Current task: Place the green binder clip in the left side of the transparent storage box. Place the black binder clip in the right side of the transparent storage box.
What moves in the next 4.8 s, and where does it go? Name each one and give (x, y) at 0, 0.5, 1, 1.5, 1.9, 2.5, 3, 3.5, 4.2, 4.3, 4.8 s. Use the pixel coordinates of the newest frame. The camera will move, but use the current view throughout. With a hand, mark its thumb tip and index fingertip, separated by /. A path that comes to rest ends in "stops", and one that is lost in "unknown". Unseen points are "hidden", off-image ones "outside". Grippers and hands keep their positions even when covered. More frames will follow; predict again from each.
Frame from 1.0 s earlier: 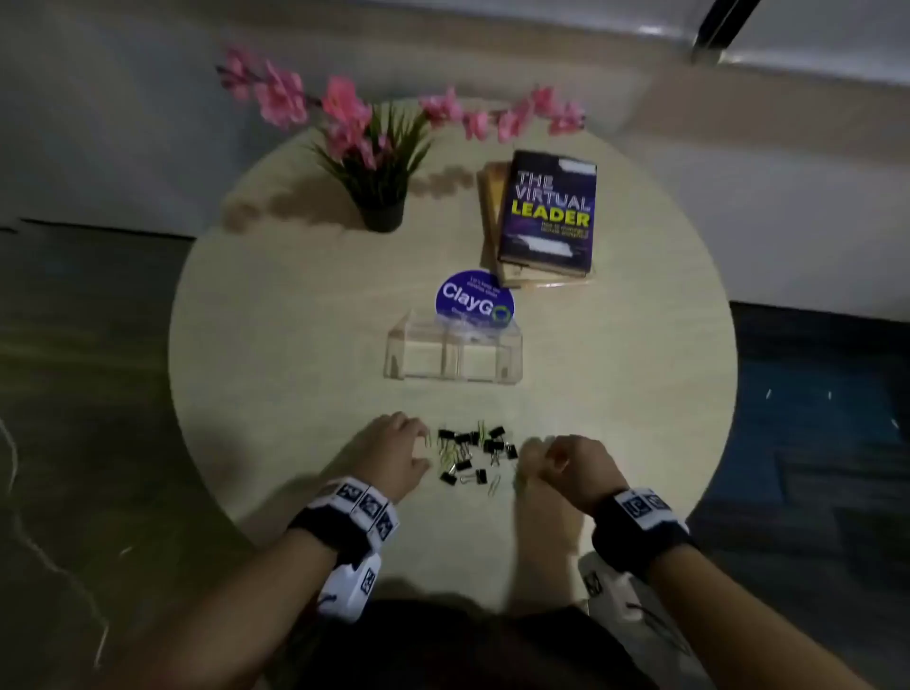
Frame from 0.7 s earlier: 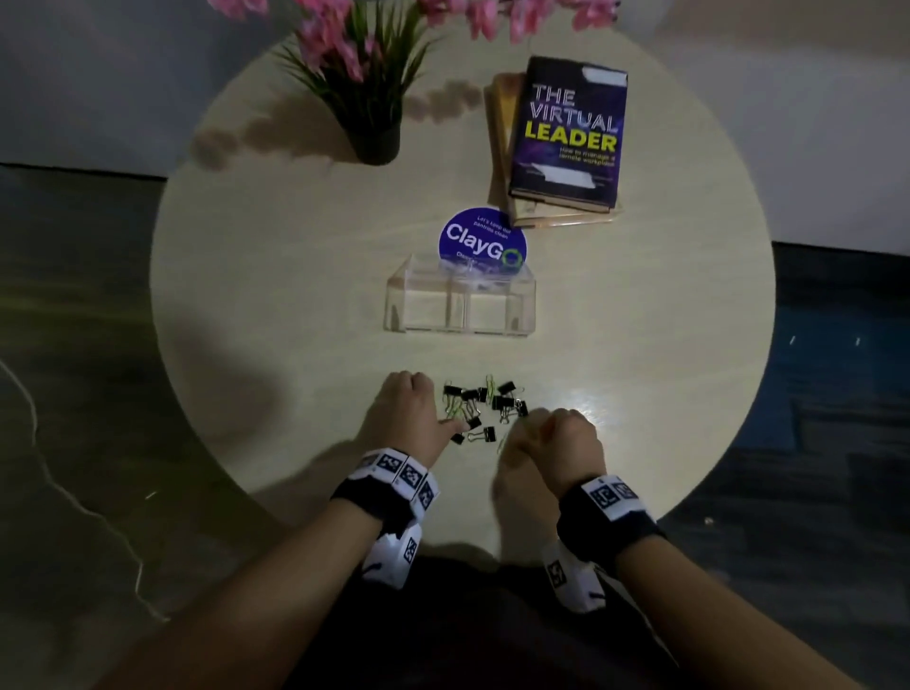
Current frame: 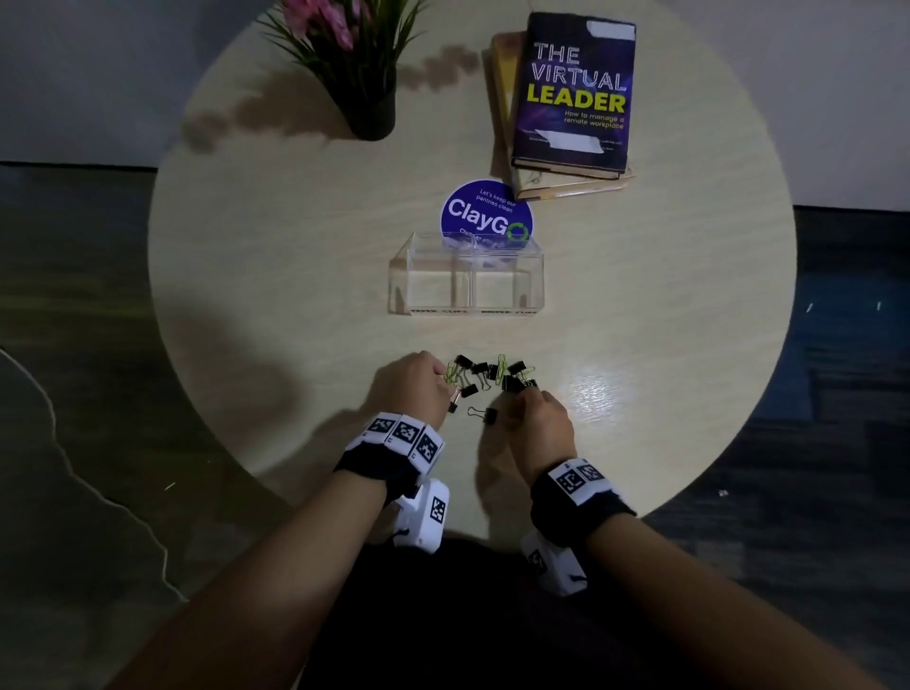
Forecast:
green paper clips: (454, 376) (454, 376) (452, 378) (441, 345) (433, 322) (422, 291) stops
green paper clip: (544, 387) (557, 370) hidden hidden hidden (461, 285) stops
green paper clip: (500, 367) (500, 367) (500, 367) (500, 367) (500, 367) hidden hidden (490, 294) (453, 283) stops
black binder clip: (489, 415) (489, 415) (489, 415) (489, 415) (489, 415) (489, 415) (489, 415) (489, 415) (489, 415) (489, 415) (491, 394)
left hand: (441, 381)/(447, 379) (399, 372)/(420, 361) (446, 389)/(439, 382) (421, 368)/(417, 371) (427, 277)/(434, 269) (464, 363)/(472, 342) (429, 374)/(422, 359) (445, 360)/(442, 363) (448, 437)/(399, 349) (466, 440)/(425, 349) (485, 400)/(485, 369)
right hand: (522, 421)/(518, 407) (566, 376)/(571, 372) (541, 364)/(544, 366) (559, 373)/(553, 366) (482, 274)/(474, 257) (504, 369)/(491, 357) (515, 385)/(501, 348) (497, 294)/(501, 297) (525, 429)/(546, 353) (510, 435)/(522, 360) (503, 402)/(503, 379)

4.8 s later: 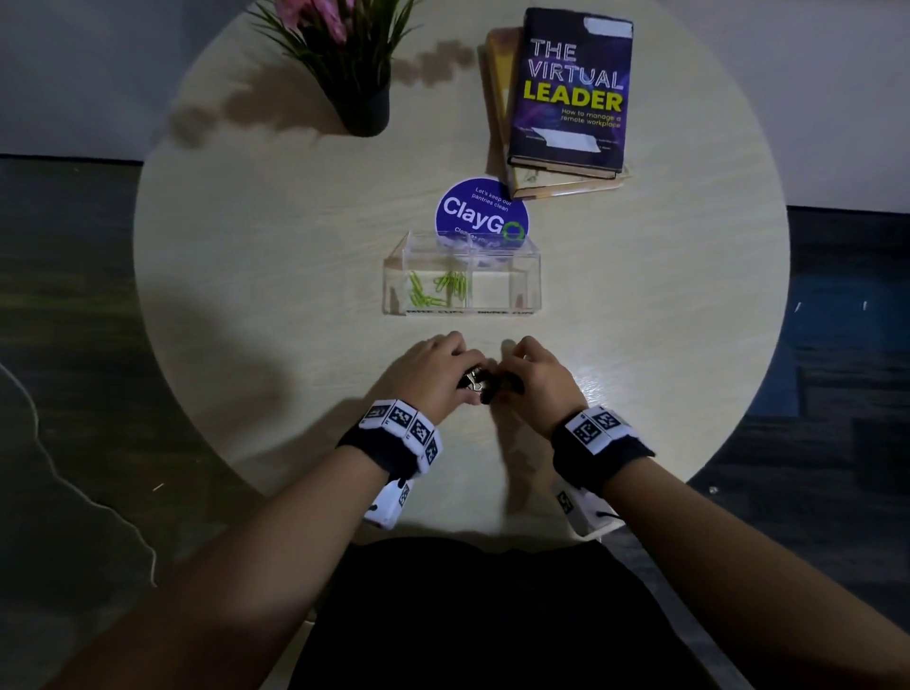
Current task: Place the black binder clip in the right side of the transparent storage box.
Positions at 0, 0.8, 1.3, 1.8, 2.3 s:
bunch of black binder clips: (472, 380) (484, 264) (492, 287) stops
bunch of black binder clips: (502, 381) (519, 278) (514, 298) stops
black binder clip: hidden (497, 359) (481, 342) (463, 325) hidden
black binder clip: (486, 396) (484, 387) (484, 387) (481, 372) hidden
left hand: (480, 402)/(481, 370) (501, 267)/(498, 260) (495, 326)/(496, 317) (472, 324)/(474, 308) (448, 310)/(454, 294)
right hand: (498, 403)/(499, 380) (510, 286)/(505, 271) (498, 378)/(488, 361) (482, 395)/(480, 370) (516, 313)/(506, 292)

